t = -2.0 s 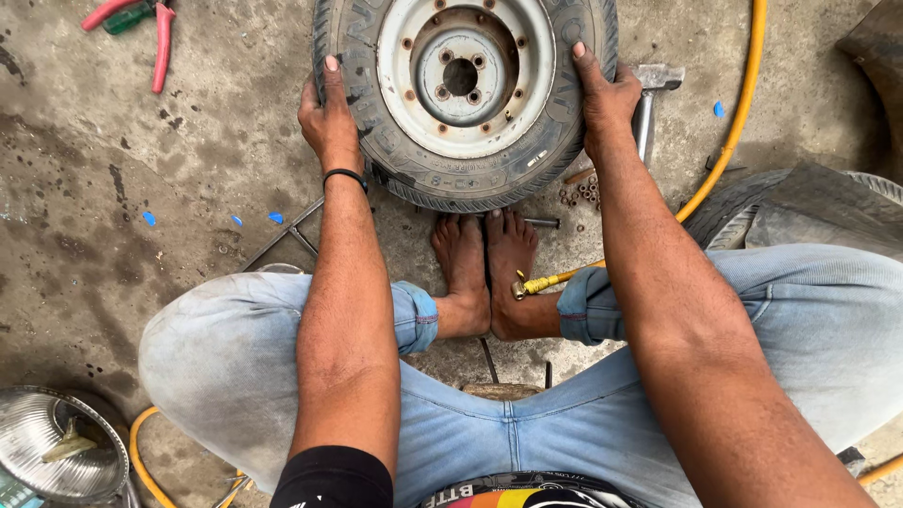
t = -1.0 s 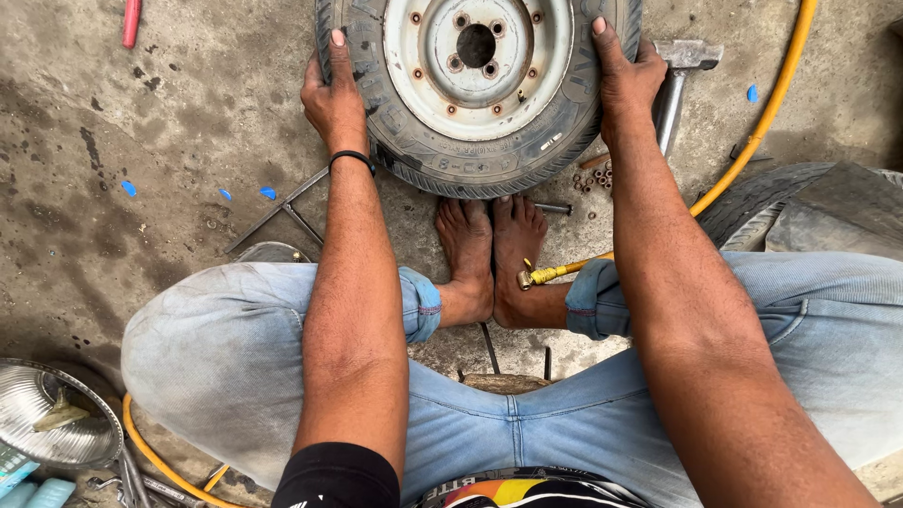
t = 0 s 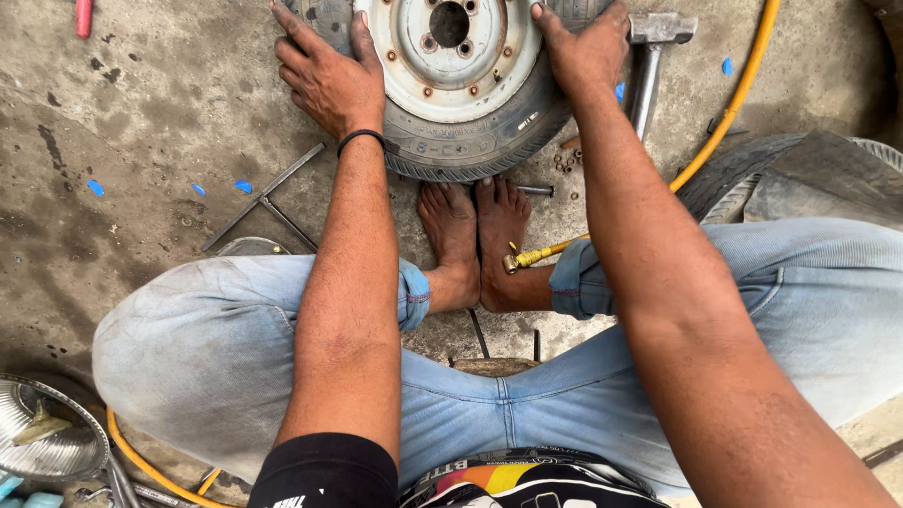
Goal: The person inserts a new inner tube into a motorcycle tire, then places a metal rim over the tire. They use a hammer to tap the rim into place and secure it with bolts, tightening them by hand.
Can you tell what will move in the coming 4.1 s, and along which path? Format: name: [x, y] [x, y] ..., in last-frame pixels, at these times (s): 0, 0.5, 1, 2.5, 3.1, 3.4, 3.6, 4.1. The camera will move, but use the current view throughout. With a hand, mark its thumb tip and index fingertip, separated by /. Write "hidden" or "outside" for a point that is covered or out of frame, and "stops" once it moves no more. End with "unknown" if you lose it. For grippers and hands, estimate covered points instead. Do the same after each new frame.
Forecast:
small tire with white metal rim: [449, 28] [457, 45] stops
left hand: [358, 24]/[278, 12] [362, 1]/outside [363, 23]/[290, 9] [366, 41]/[302, 29] [359, 44]/[314, 45] [352, 30]/[303, 32] [343, 31]/[282, 23] [345, 36]/[286, 32]
right hand: [539, 20]/outside [803, 85]/[830, 77] [637, 155]/[643, 150] [581, 177]/[588, 162] [572, 172]/[584, 151] [668, 68]/[678, 58] [617, 1]/outside [396, 68]/[397, 54]

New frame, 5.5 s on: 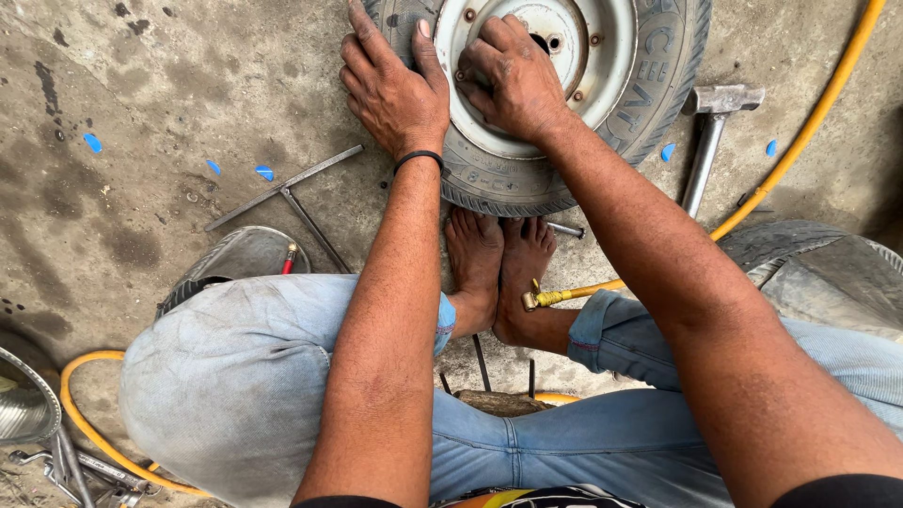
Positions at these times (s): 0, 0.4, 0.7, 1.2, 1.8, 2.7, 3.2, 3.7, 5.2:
small metal nut: hidden hidden hidden hidden hidden [667, 124] [588, 90] [575, 41] [572, 42]
left hand: [421, 30]/[352, 5] [423, 30]/[353, 5] [426, 29]/[354, 4] [391, 16]/[336, 2] [395, 14]/[336, 5] [493, 53]/[478, 4] [580, 102]/[591, 87] [563, 59]/[567, 38] [563, 59]/[570, 31]
right hand: [466, 86]/[466, 59] [466, 84]/[468, 59] [465, 84]/[467, 65] [683, 137]/[689, 134] [607, 196]/[615, 187] [651, 125]/[650, 129] [602, 85]/[604, 93] [597, 22]/outside [597, 22]/[679, 1]

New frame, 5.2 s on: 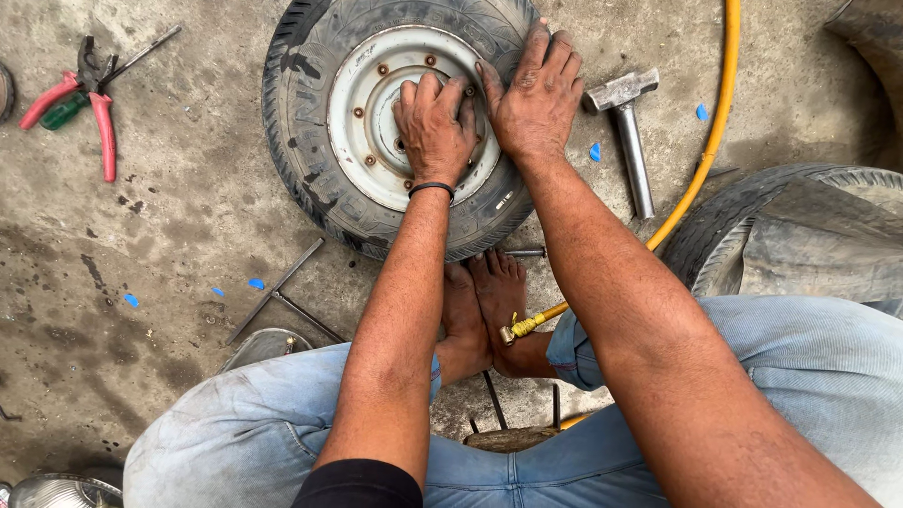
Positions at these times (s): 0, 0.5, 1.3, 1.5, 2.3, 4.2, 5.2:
small metal nut: hidden hidden hidden hidden [599, 187] [451, 154] hidden
left hand: [469, 107]/[464, 84] [472, 107]/[462, 81] [474, 115]/[468, 82] [386, 139]/[375, 96] [349, 225]/[332, 183] unknown
right hand: [485, 68]/[547, 23] [486, 69]/[546, 26] [494, 57]/[559, 20] [577, 50]/[585, 54] [605, 192]/[620, 190] [452, 152]/[447, 140] [472, 142]/[477, 131]

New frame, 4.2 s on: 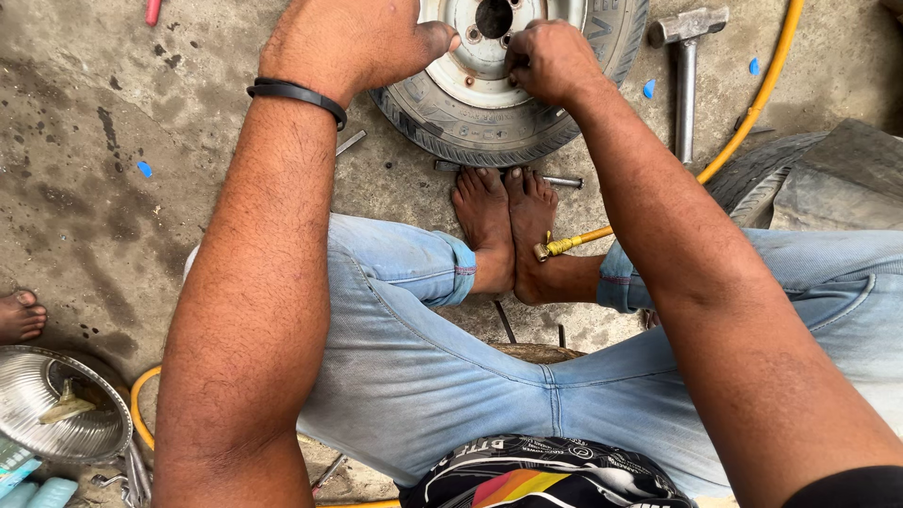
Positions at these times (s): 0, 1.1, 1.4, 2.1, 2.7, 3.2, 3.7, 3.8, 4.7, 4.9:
right hand: [516, 71]/[513, 58] [531, 70]/[537, 62] [518, 72]/[533, 55] [522, 68]/[535, 54] [516, 65]/[528, 43] stops

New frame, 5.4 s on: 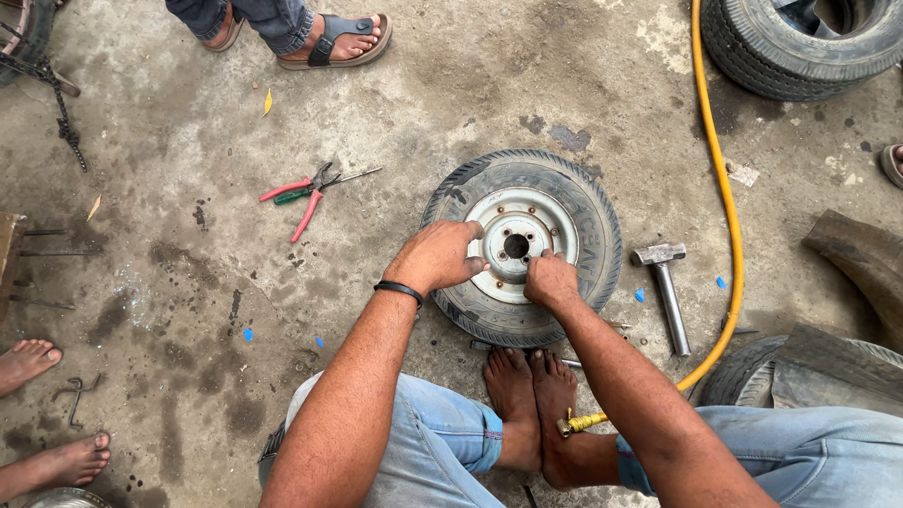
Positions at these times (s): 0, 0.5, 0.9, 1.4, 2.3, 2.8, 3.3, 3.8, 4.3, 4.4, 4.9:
small metal nut: hidden hidden hidden hidden [622, 349] [634, 314] [648, 271] hidden hidden hidden [502, 227]
left hand: [483, 267]/[478, 236] [484, 268]/[480, 237] [484, 267]/[483, 233] [482, 267]/[481, 232] [494, 255]/[486, 229] [491, 251]/[475, 229] [481, 252]/[479, 221] [456, 247]/[448, 223] [461, 258]/[457, 230] [460, 259]/[458, 232] [472, 264]/[471, 234]
right hand: [537, 284]/[540, 273] [538, 279]/[543, 273] [531, 276]/[537, 276] [524, 270]/[541, 267] [619, 352]/[632, 349] [645, 358]/[658, 357] [636, 271]/[641, 279] [516, 232]/[529, 242] unknown

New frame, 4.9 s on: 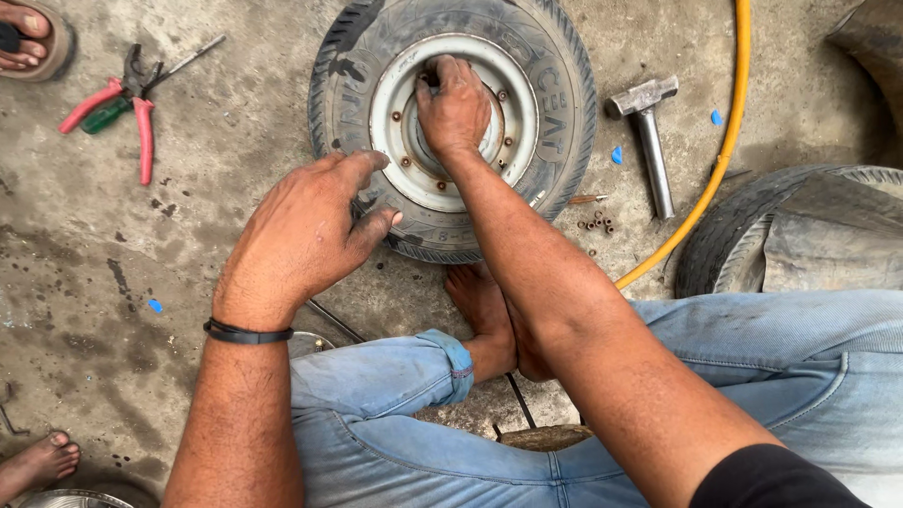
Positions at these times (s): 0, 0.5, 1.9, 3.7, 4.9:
small metal nut: [427, 76] [424, 76] [416, 85] [422, 97] hidden
left hand: [392, 221]/[376, 164] [398, 214]/[383, 157] [396, 218]/[379, 160] [390, 37]/[369, 39] [320, 66]/[275, 57]
right hand: [423, 84]/[432, 76] [414, 88]/[430, 78] [410, 94]/[427, 79] [419, 112]/[434, 99] [639, 146]/[645, 153]

